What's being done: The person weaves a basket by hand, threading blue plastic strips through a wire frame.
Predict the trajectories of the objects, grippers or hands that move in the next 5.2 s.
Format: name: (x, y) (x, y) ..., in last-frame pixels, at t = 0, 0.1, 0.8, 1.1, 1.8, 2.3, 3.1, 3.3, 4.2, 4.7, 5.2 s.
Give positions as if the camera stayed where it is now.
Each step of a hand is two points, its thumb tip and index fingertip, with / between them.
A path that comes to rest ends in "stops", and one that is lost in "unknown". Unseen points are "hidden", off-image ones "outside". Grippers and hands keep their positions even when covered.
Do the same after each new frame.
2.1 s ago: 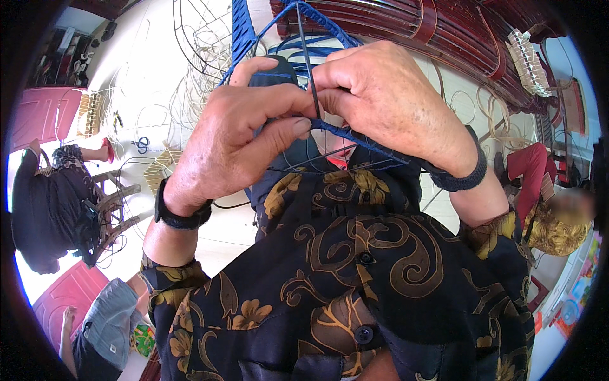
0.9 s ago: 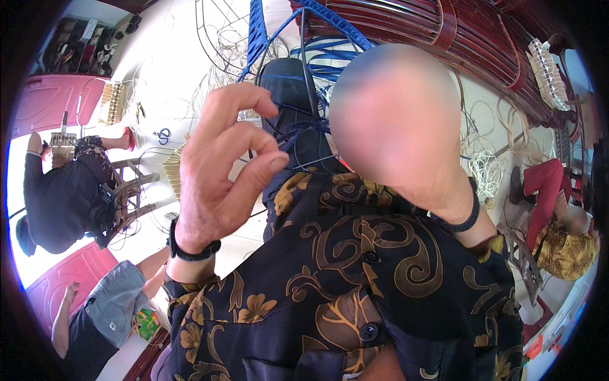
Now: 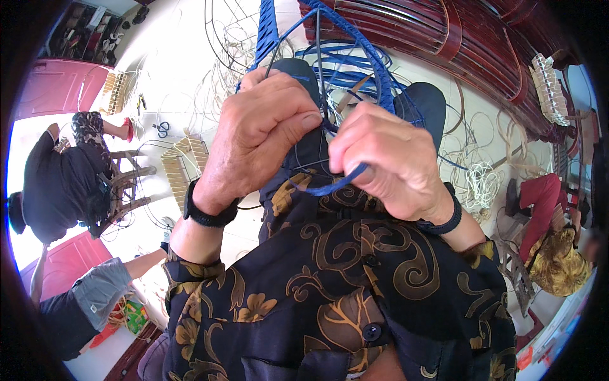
blue-wrapped wire basket frame: (324, 95) (320, 95) (327, 99) (328, 100) (333, 100) (326, 99) (322, 102) (316, 102) (307, 100) stops
blue plastic strip: (338, 184) (344, 174) (417, 153) (435, 142) (364, 146) (351, 139) (319, 138) (312, 129) (303, 124) stops
left hand: (314, 119)/(307, 119) (315, 121)/(308, 121) (278, 125)/(269, 111) (326, 147)/(331, 137) (339, 139)/(347, 131) (326, 139)/(335, 133) (313, 135)/(308, 134) (303, 132)/(297, 132) (286, 129)/(291, 116) (288, 127)/(295, 113) (290, 135)/(288, 129)
right hand: (340, 178)/(344, 163) (349, 166)/(350, 152) (542, 222)/(506, 220) (535, 175)/(511, 172) (390, 194)/(394, 167) (375, 147)/(375, 135) (357, 128)/(358, 121) (346, 119)/(345, 114) (320, 114)/(313, 108) (301, 101)/(294, 97) (332, 107)/(326, 93)

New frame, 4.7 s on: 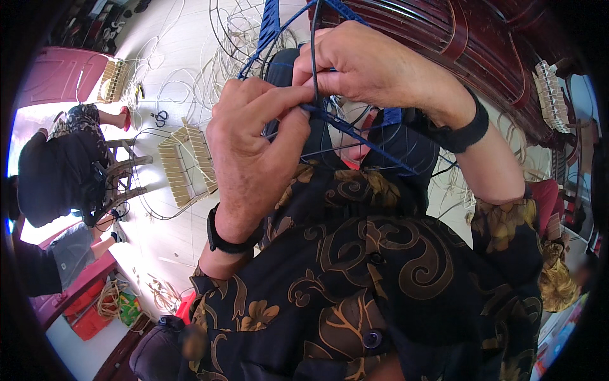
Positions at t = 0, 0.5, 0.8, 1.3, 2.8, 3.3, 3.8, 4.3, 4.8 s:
left hand: (295, 112)/(303, 97) (297, 120)/(295, 113) (302, 120)/(298, 115) (300, 117)/(296, 107) (294, 111)/(275, 79) (305, 118)/(288, 110) (302, 120)/(268, 86) (300, 119)/(260, 85) (298, 120)/(300, 110)
right hand: (309, 86)/(302, 82) (343, 93)/(338, 77) (340, 119)/(331, 113) (338, 127)/(328, 106) (328, 119)/(325, 104) (330, 117)/(326, 106) (329, 118)/(332, 112) (323, 116)/(329, 111) (342, 135)/(346, 128)

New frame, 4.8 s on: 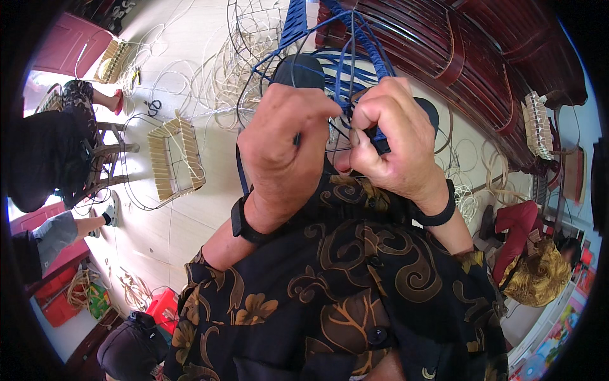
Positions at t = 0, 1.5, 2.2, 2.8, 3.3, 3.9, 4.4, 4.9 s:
blue-wrapped wire basket frame: (341, 86) (357, 97) (365, 101) (360, 98) (357, 88) (346, 85) (352, 79) (375, 91)
blue plastic strip: (343, 112) (313, 181) (284, 208) (301, 181) (273, 147) (261, 198) (225, 113) (217, 116)
left hand: (317, 115)/(326, 105) (316, 238)/(317, 228) (264, 315)/(282, 293) (221, 280)/(237, 278) (173, 180)/(191, 202) (164, 324)/(181, 277) (342, 128)/(347, 102) (337, 132)/(327, 111)
right hand: (356, 134)/(365, 127) (339, 121)/(355, 92) (336, 119)/(347, 90) (332, 119)/(324, 105) (332, 129)/(329, 94) (330, 132)/(334, 125) (348, 185)/(348, 160) (294, 176)/(315, 175)

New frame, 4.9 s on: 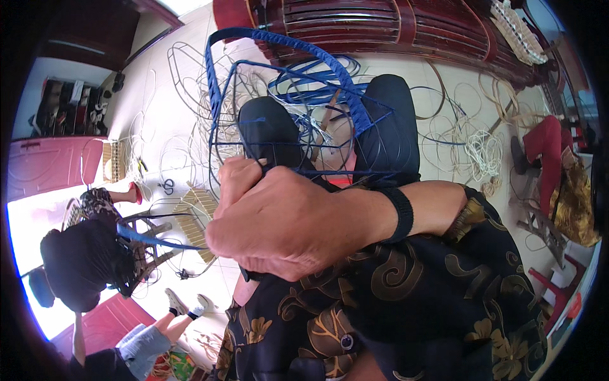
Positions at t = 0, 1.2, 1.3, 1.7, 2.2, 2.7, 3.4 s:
blue-wrapped wire basket frame: (295, 124) (290, 161) (283, 169) (270, 137) (290, 118) (302, 129) (299, 115)
blue plastic strip: (162, 242) (193, 256) (192, 266) (203, 243) (221, 212) hidden hidden
left hand: (276, 182)/(262, 167) (210, 232)/(218, 228) (206, 242)/(213, 237) (214, 211)/(215, 201) (261, 201)/(261, 195) (213, 169)/(214, 163) (212, 153)/(217, 141)
right hand: (234, 249)/(240, 247) (380, 94)/(382, 110) (378, 95)/(384, 114) (409, 86)/(411, 100) (395, 121)/(413, 133) (408, 131)/(423, 116) (408, 90)/(411, 78)

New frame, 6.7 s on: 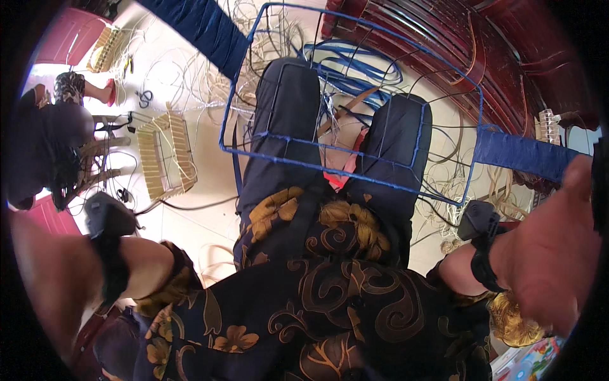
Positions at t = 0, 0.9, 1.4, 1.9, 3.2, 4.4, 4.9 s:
blue-wrapped wire basket frame: (350, 110) (361, 112) (358, 109) (353, 107) (330, 115) (376, 128) (409, 131)

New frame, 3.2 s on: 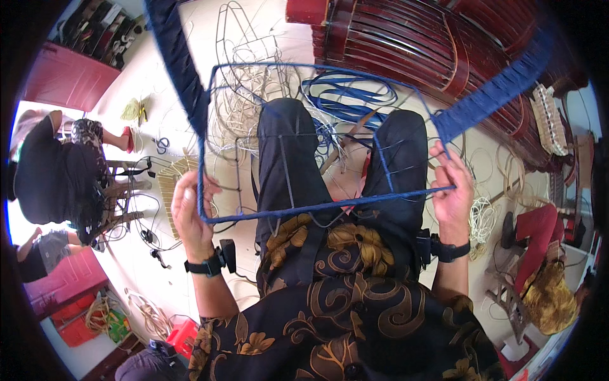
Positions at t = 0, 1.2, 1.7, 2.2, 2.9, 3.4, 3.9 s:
blue-wrapped wire basket frame: (322, 143) (363, 147) (397, 144) (407, 149) (379, 151) (377, 145) (395, 141)
left hand: (189, 193)/(202, 176) (239, 64)/(291, 44) (361, 34)/(387, 40) (392, 53)/(405, 48) (313, 91)/(303, 68) (296, 82)/(284, 65) (291, 136)/(301, 130)
right hand: (449, 161)/(438, 142) (392, 179)/(379, 182) (409, 187)/(388, 198) (449, 181)/(429, 186) (473, 190)/(463, 190) (400, 211)/(400, 218) (456, 187)/(454, 183)

